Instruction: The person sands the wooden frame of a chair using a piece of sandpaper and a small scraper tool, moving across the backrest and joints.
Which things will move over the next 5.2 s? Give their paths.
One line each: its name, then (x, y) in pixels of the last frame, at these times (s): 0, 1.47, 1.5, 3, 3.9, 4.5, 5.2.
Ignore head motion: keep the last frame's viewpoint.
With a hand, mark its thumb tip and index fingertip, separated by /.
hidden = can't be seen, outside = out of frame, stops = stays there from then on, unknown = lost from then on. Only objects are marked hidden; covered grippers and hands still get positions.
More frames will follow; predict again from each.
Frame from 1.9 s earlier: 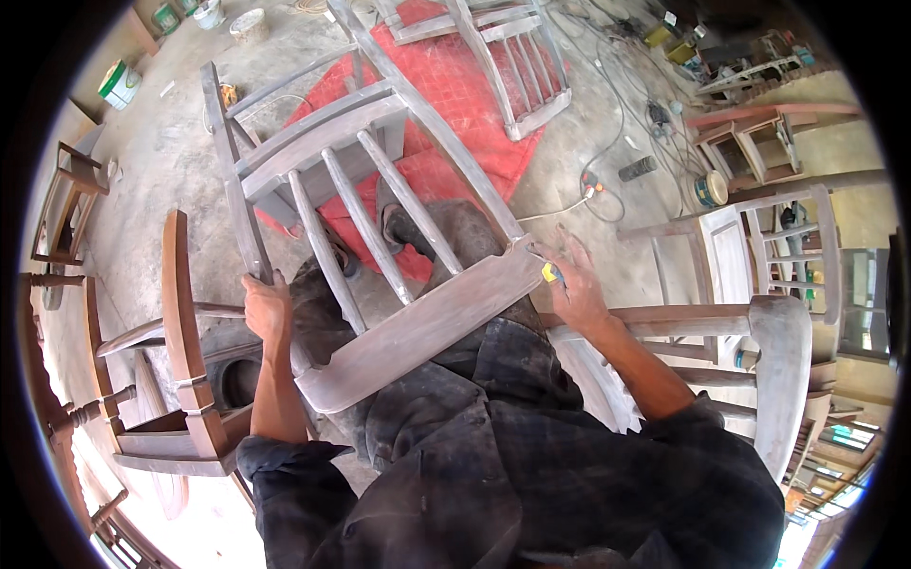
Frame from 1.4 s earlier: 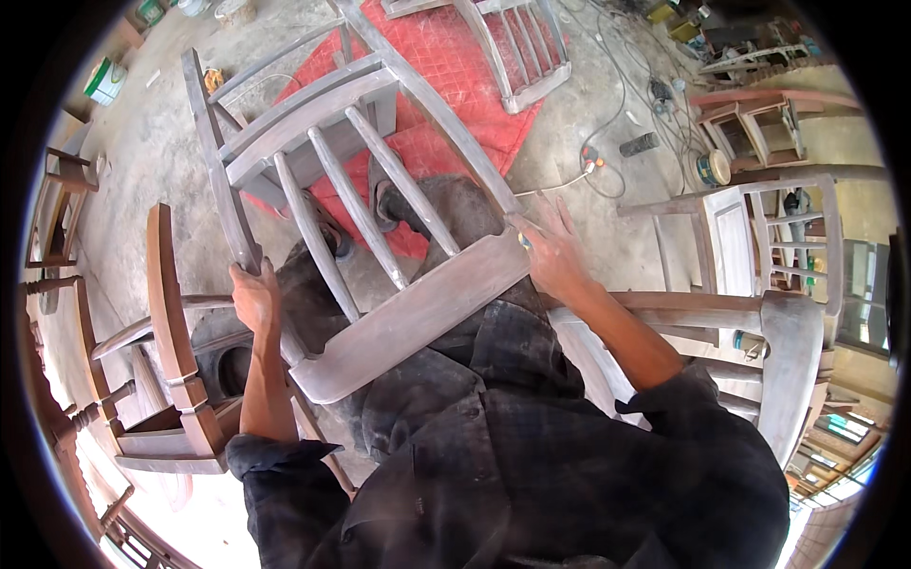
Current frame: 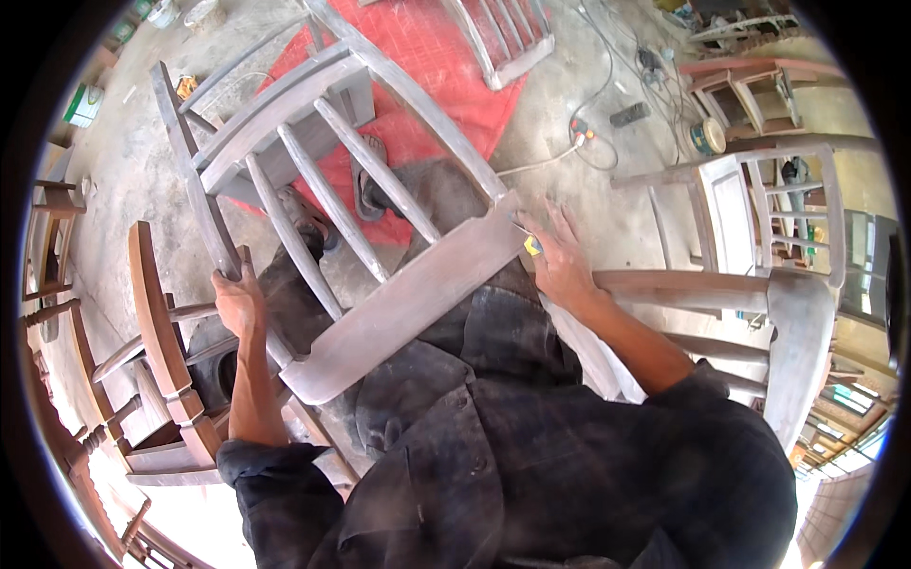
grey sanded wooden chair with three back spindles: (285, 131) (318, 121) stops
blue and yellow sandpaper pad: (532, 245) (497, 213) stops
small yellow-handled metal scraper: hidden (418, 306) (418, 308) (451, 290) (459, 284) (464, 278) (464, 278)
left hand: (246, 263)/(219, 271) (422, 316)/(439, 289) (422, 318)/(439, 291) (434, 318)/(453, 289) (438, 317)/(458, 287) (443, 307)/(463, 281) (447, 305)/(464, 279)
right hand: (526, 248)/(514, 216) (492, 223)/(509, 184) (493, 223)/(509, 184) (494, 222)/(509, 185) stops

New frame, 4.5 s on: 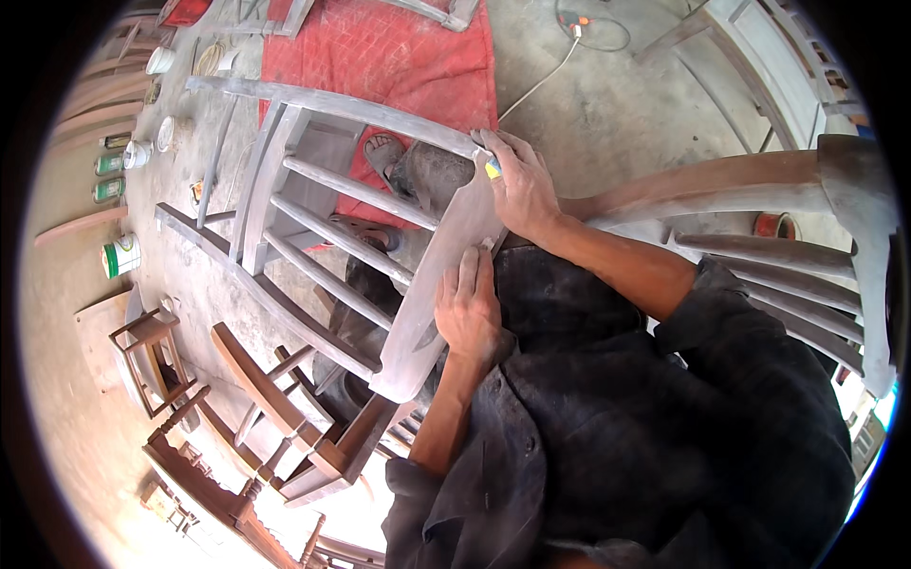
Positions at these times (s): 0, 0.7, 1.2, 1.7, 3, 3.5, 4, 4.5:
blue and yellow sandpaper pad: (492, 165) (491, 166) (492, 166) (491, 166) (496, 165) (509, 220) (499, 252) (502, 276)
left hand: (477, 283)/(484, 252) (479, 280)/(484, 250) (483, 273)/(489, 244) (479, 271)/(484, 240) (469, 272)/(468, 241) (320, 318)/(295, 331) stops
right hand: (494, 173)/(486, 132) (496, 170)/(484, 133) (493, 173)/(484, 134) (494, 167)/(482, 131) (503, 176)/(488, 137) (533, 244)/(496, 228) (530, 256)/(494, 245) (519, 278)/(486, 265)

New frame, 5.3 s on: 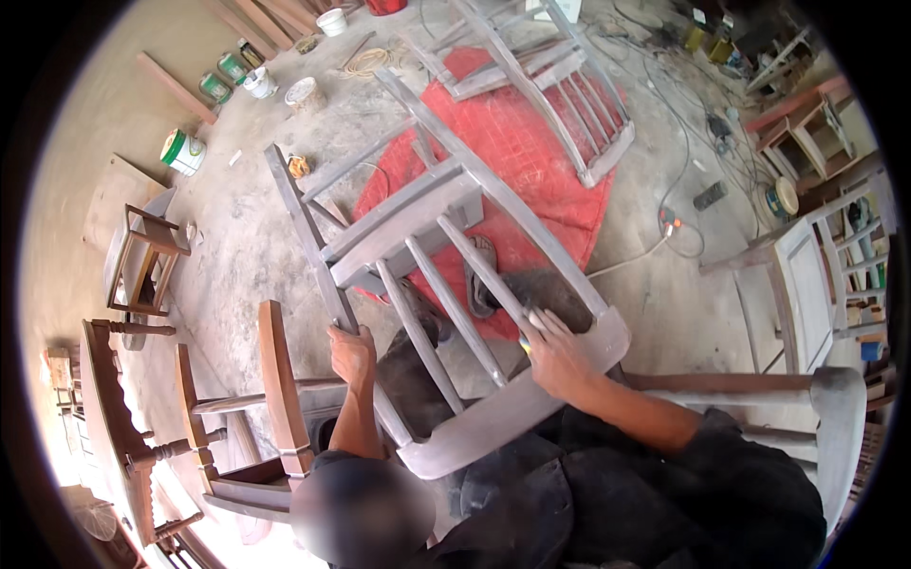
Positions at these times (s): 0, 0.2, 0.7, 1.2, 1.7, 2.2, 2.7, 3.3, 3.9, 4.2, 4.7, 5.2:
blue and yellow sandpaper pad: (525, 339) (496, 285) (459, 230) (463, 250) (513, 300) (598, 345) (565, 359) (540, 377) (432, 249) (426, 241) (443, 272) (443, 266)
right hand: (532, 346)/(526, 315) (500, 288)/(491, 260) (466, 244)/(457, 222) (487, 237)/(462, 247) (559, 330)/(535, 326) (589, 352)/(561, 345) (589, 354)/(543, 358) (567, 377)/(524, 384) (450, 262)/(427, 263) (440, 249)/(423, 249) (469, 287)/(447, 287) (460, 250)/(439, 241)

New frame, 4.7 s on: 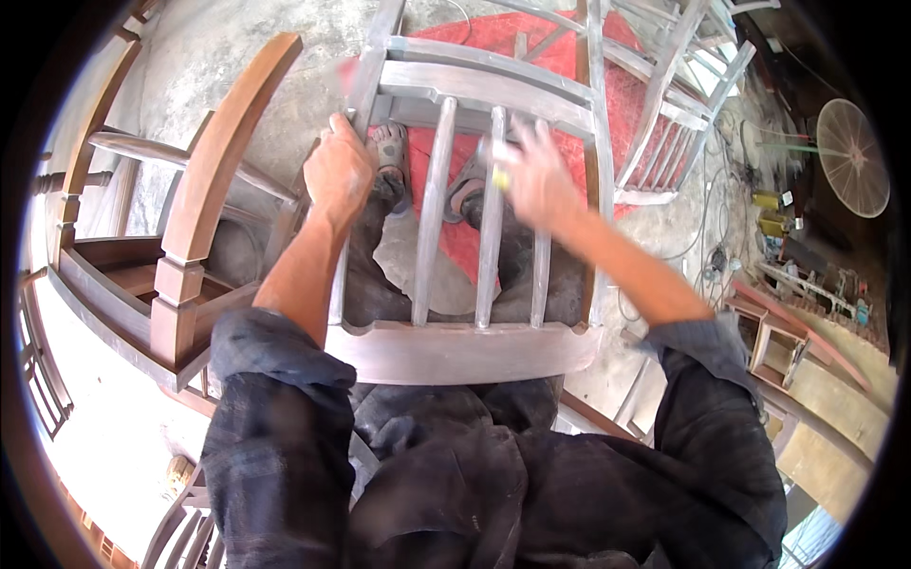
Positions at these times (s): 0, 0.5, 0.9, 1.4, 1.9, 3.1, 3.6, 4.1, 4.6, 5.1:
grey sanded wooden chair with three back spindles: (500, 112) (483, 111) (491, 117) (472, 108) (485, 114) (487, 113) (482, 114) (480, 114) (487, 118) (487, 119)
blue and yellow sandpaper pad: (497, 166) (502, 161) (595, 170) stops
small yellow-handled metal scraper: hidden hidden (355, 123) (517, 112) (532, 118) (539, 116) stops
left hand: (370, 138)/(341, 126) (365, 142)/(335, 130) (361, 128)/(359, 100) (501, 121)/(524, 107) (514, 120)/(533, 114) (518, 122)/(536, 114) stops
right hand: (509, 202)/(487, 182) (530, 163)/(521, 137) (596, 180)/(604, 162) stops

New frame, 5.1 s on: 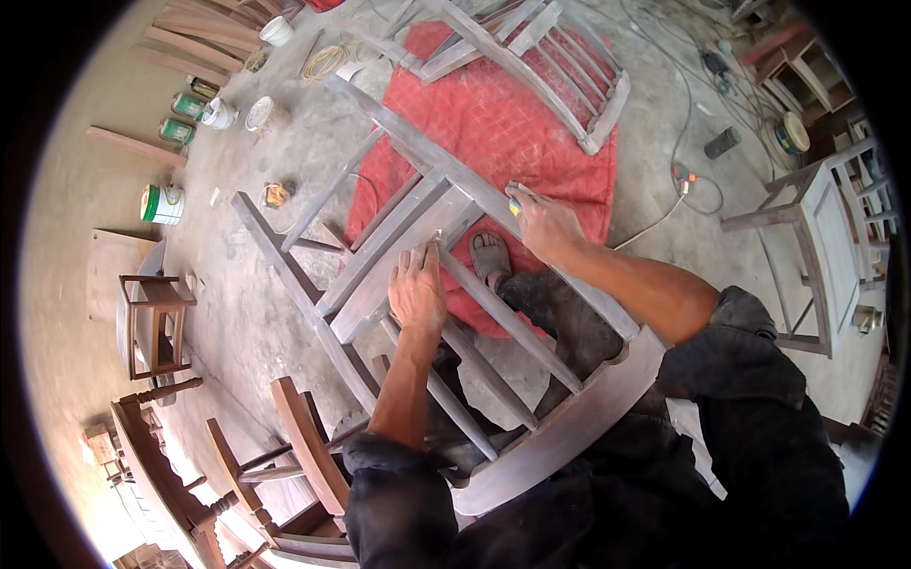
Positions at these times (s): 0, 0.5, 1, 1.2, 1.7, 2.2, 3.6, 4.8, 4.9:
blue and yellow sandpaper pad: (514, 205) (518, 203) (518, 204) (509, 206) (470, 278) (437, 236) (458, 191) (603, 309) (600, 305)
left hand: (429, 269)/(433, 242) (429, 270)/(432, 243) (433, 268)/(435, 242) (428, 270)/(422, 245) (379, 373)/(360, 388) stops
right hand: (520, 214)/(515, 191) (520, 212)/(514, 190) (523, 211)/(516, 189) (519, 212)/(511, 190) (480, 281)/(458, 254) (449, 248)/(440, 225) (461, 213)/(460, 194) (605, 312)/(581, 292) (600, 304)/(575, 282)

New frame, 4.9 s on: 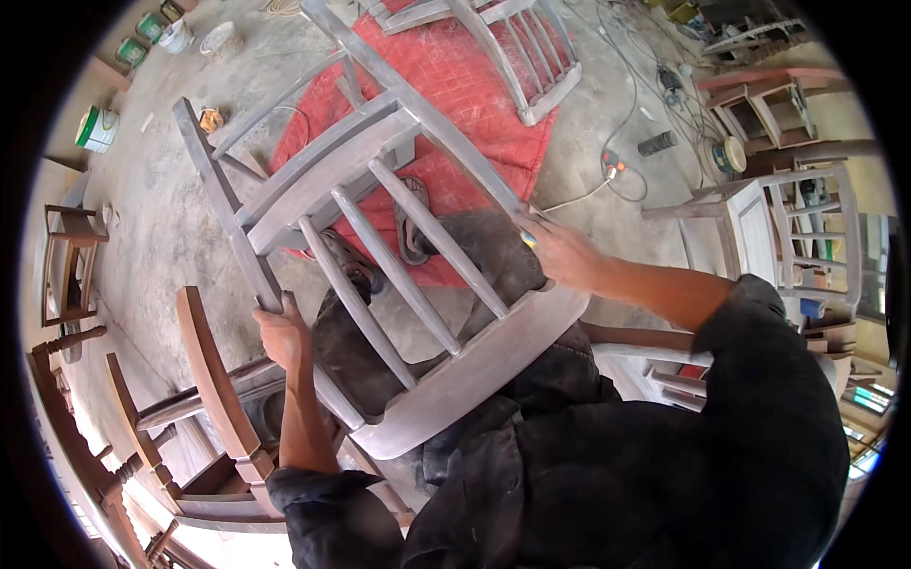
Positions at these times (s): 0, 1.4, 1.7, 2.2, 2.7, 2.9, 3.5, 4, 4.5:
blue and yellow sandpaper pad: (528, 238) (533, 311) (513, 340) (497, 363) (559, 303) (534, 286) (499, 318) (388, 161) (442, 236)
left hand: (287, 293)/(266, 313) (306, 320)/(286, 327) (323, 336)/(296, 339) (319, 337)/(297, 344) (321, 338)/(300, 342) (320, 340)/(298, 345) (324, 340)/(297, 344) (327, 339)/(301, 342) (328, 344)/(304, 348)
right hand: (528, 237)/(507, 211) (544, 309)/(529, 288) (523, 338)/(509, 317) (497, 361)/(478, 343) (566, 305)/(549, 273) (546, 298)/(518, 280) (507, 322)/(497, 286) (406, 184)/(397, 168) (475, 233)/(448, 237)

